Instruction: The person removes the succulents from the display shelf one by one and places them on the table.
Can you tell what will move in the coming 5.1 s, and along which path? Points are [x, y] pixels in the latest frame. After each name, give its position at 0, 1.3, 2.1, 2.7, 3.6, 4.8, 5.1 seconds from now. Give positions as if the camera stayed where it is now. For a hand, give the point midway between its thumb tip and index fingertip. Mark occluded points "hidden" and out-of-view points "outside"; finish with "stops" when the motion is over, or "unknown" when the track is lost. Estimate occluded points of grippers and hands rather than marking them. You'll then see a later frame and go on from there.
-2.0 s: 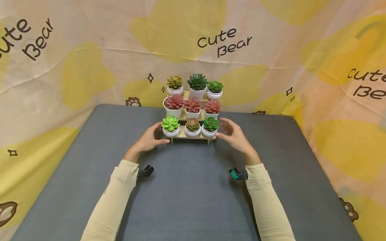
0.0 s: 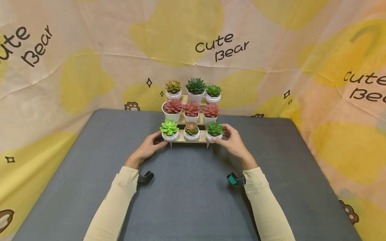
small dark green succulent in round white pot: [214, 132] [230, 132] [228, 136] stops
right hand: [212, 132] [229, 132] [227, 136] [226, 136] [229, 125] [194, 133] [192, 132]

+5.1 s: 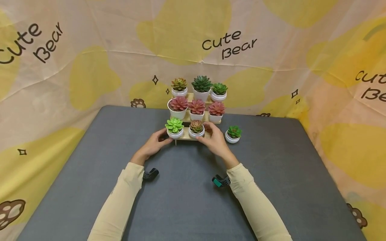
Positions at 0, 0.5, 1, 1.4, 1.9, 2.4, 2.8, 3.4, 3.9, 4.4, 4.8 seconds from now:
brownish succulent in round white pot: [197, 129] [196, 129] [198, 131] [203, 132] [214, 130] [235, 124] [247, 121] [255, 123] [255, 128] [254, 132] [252, 134]
right hand: [197, 130] [196, 130] [197, 132] [201, 132] [214, 131] [234, 124] [246, 120] [254, 122] [255, 128] [254, 132] [252, 134]

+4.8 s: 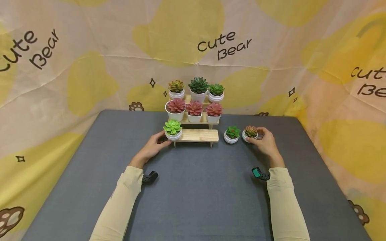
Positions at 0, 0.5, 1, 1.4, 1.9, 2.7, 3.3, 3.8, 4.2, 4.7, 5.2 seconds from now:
right hand: [250, 134] [249, 135] [248, 137] [251, 131] [255, 121] [217, 130] [198, 139] [187, 136] [180, 131] [174, 131] [172, 130]

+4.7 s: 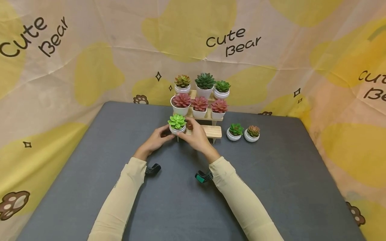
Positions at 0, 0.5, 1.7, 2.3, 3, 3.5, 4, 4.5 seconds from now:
lime green succulent in round white pot: [177, 124] [177, 124] [178, 125] [182, 127] [198, 128] [221, 124] [247, 119] [261, 119]
right hand: [178, 126] [177, 125] [176, 126] [180, 129] [196, 129] [221, 126] [246, 120] [260, 120]

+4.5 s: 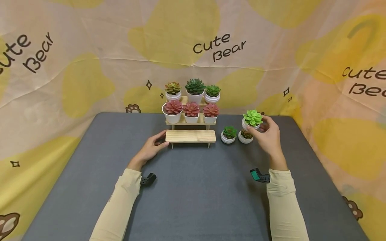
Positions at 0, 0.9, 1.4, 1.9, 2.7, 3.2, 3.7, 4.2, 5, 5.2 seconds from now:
lime green succulent in round white pot: [252, 120] [265, 125] [265, 132] [264, 134] stops
right hand: [252, 121] [264, 126] [265, 133] [262, 136] [263, 134] [267, 128] [261, 122] [247, 121] [222, 127] [219, 126]

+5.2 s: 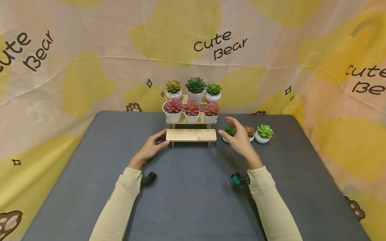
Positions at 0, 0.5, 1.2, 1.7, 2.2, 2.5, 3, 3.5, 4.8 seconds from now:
red succulent in square white pot: [211, 112] [211, 112] [212, 112] [215, 115] [220, 121] [224, 128] [231, 136] [232, 141] [234, 147]
right hand: [220, 125] [214, 116] [211, 112] [214, 115] [220, 121] [224, 128] [231, 137] [232, 141] [234, 148]

